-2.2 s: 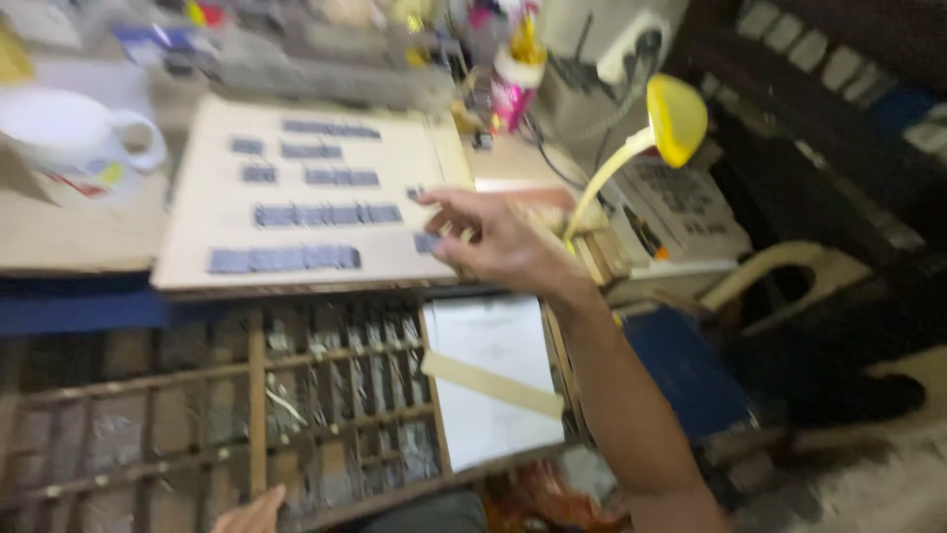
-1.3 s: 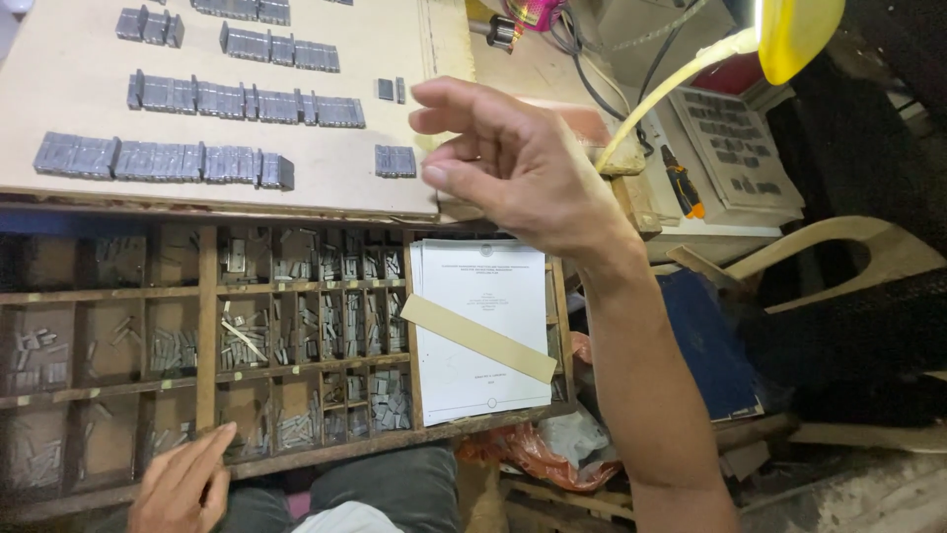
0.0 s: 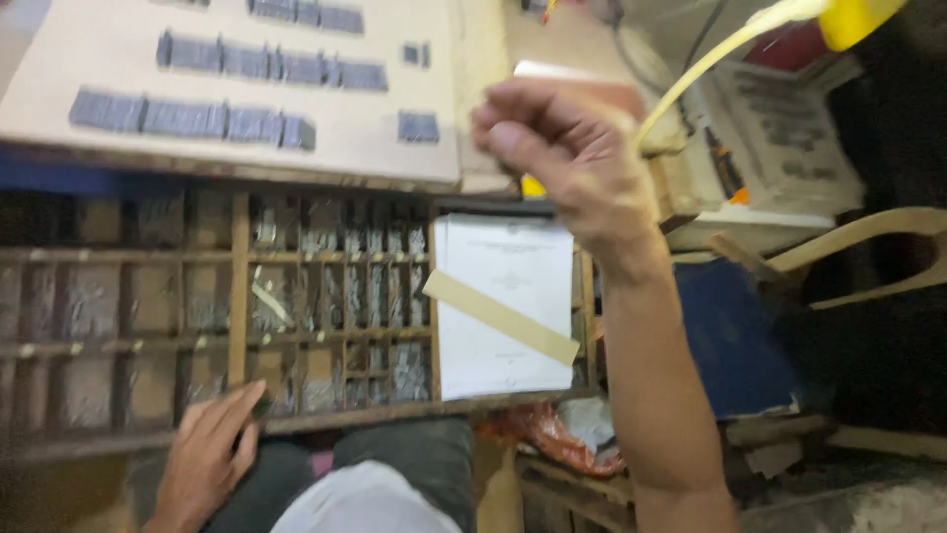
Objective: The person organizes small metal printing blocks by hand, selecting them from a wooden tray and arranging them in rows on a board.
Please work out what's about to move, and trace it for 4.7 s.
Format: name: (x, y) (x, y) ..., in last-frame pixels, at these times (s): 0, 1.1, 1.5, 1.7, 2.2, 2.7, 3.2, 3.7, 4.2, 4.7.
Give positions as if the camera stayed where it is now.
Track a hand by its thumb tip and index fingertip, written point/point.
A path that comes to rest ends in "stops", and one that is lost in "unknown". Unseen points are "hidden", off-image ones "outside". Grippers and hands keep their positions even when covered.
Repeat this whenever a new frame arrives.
white printed paper sheets: (505, 306) (504, 282) (499, 268) (501, 264) (501, 269) (506, 274) (510, 279) (516, 291) stops
tan cardboard strip: (502, 317) (502, 317) (489, 284) (491, 284) (491, 292) (495, 300) (503, 304) (506, 315) stops
left hand: (250, 425)/(261, 385) (455, 393)/(484, 331) (473, 339)/(476, 328) (478, 321)/(478, 317) (471, 333)/(473, 330) (467, 336)/(473, 336) (464, 344)/(467, 347) stops
right hand: (494, 138)/(487, 94) (530, 404)/(506, 364) (496, 381)/(497, 378) (485, 376)/(486, 368) (484, 374)/(485, 376) (485, 376)/(485, 378) (484, 377)/(485, 386) (496, 381)/(494, 391) (490, 377)/(485, 391) (489, 377)/(484, 387)

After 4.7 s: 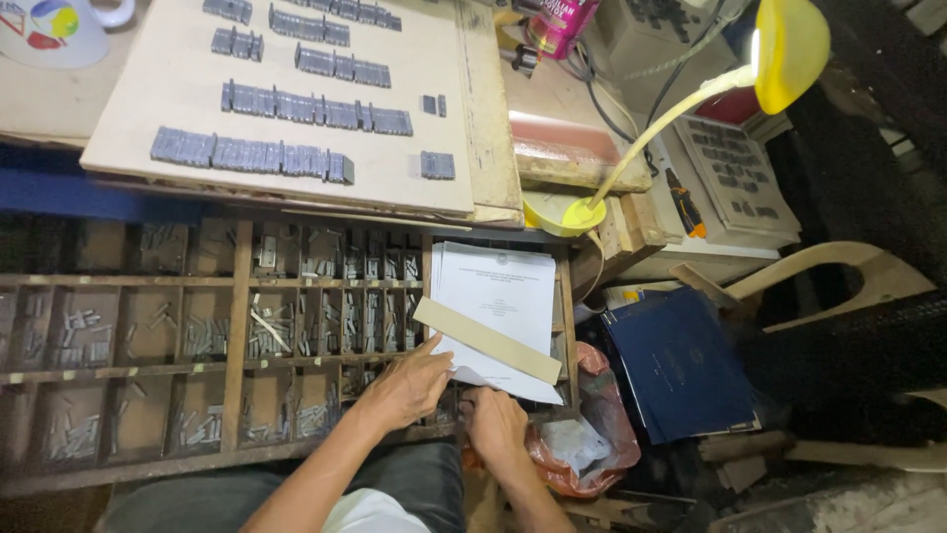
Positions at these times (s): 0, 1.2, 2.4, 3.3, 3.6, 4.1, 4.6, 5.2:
small metal type piece: hidden (490, 423) (473, 406) (470, 406) (468, 406) (465, 406) (466, 400) (523, 317)
left hand: (446, 376)/(451, 372) (440, 386)/(448, 381) (463, 418)/(466, 397) (458, 417)/(463, 397) (459, 414)/(463, 400) (454, 414)/(456, 397) (450, 406)/(453, 393) (514, 327)/(524, 313)
right hand: (470, 404)/(465, 414) (477, 416)/(476, 423) (486, 410)/(478, 403) (476, 425)/(483, 396) (475, 425)/(480, 399) (471, 423)/(477, 396) (471, 418)/(478, 392) (525, 327)/(524, 316)

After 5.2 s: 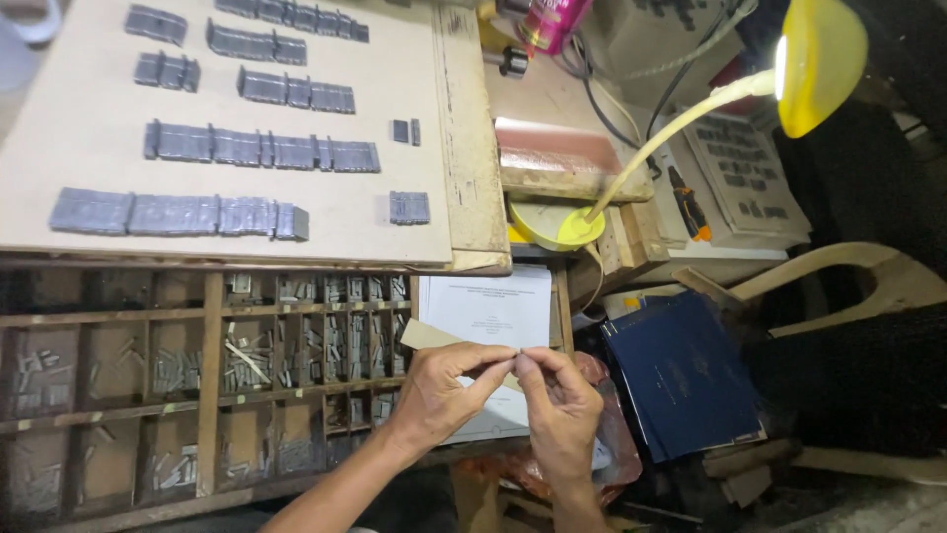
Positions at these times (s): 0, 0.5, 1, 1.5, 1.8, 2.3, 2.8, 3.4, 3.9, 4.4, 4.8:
white printed paper sheets: (485, 333) (485, 333) (485, 333) (485, 333) (485, 333) (489, 343) (495, 316) (498, 314) (495, 332) (485, 337) (485, 337)
tan cardboard strip: (451, 343) (451, 343) (451, 343) (451, 343) (451, 343) (478, 360) (486, 341) (485, 328) (486, 327) (480, 332) (480, 332)
small metal type piece: (518, 354) (523, 349) (520, 365) (519, 387) (524, 395) (521, 463) (476, 442) hidden hidden hidden hidden
left hand: (509, 369)/(519, 352) (513, 359)/(519, 337) (508, 370)/(517, 351) (507, 394)/(517, 379) (508, 410)/(509, 378) (432, 445)/(463, 382) (443, 361)/(458, 365) (456, 371)/(462, 354) (442, 394)/(467, 361) (458, 430)/(471, 412) (497, 462)/(506, 439)
right hand: (521, 364)/(519, 350) (538, 358)/(533, 350) (531, 377)/(519, 364) (520, 403)/(520, 385) (536, 403)/(526, 395) (526, 467)/(524, 461) (477, 448)/(471, 439) (472, 424)/(474, 417) (498, 443)/(495, 445) (496, 443)/(495, 434) (507, 461)/(515, 432)

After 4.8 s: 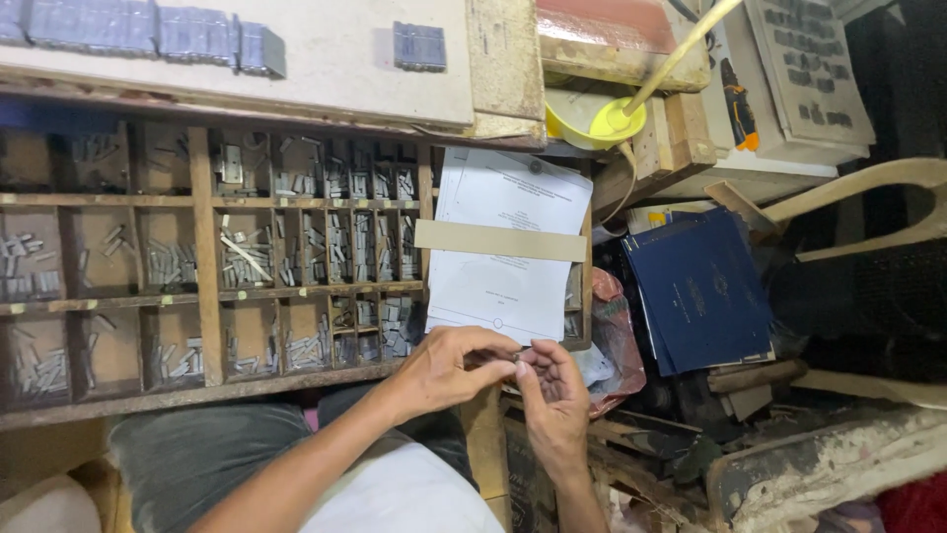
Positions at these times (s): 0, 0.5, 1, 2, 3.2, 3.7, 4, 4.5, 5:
small metal type piece: (524, 354) (533, 350) (530, 351) (524, 353) (561, 146) (457, 49) (465, 43) (434, 27) (299, 17)
left hand: (512, 369)/(521, 348) (514, 367)/(526, 352) (508, 363)/(523, 347) (511, 371)/(519, 345) (330, 341)/(322, 280) (269, 308)/(273, 291) (274, 310)/(275, 288) (270, 313)/(272, 292) (254, 317)/(260, 298)
right hand: (521, 369)/(530, 341) (541, 367)/(550, 343) (538, 369)/(543, 347) (534, 358)/(543, 338) (531, 178)/(574, 141) (442, 77)/(491, 19) (445, 72)/(480, 23) (410, 49)/(448, 18) (276, 33)/(307, 55)

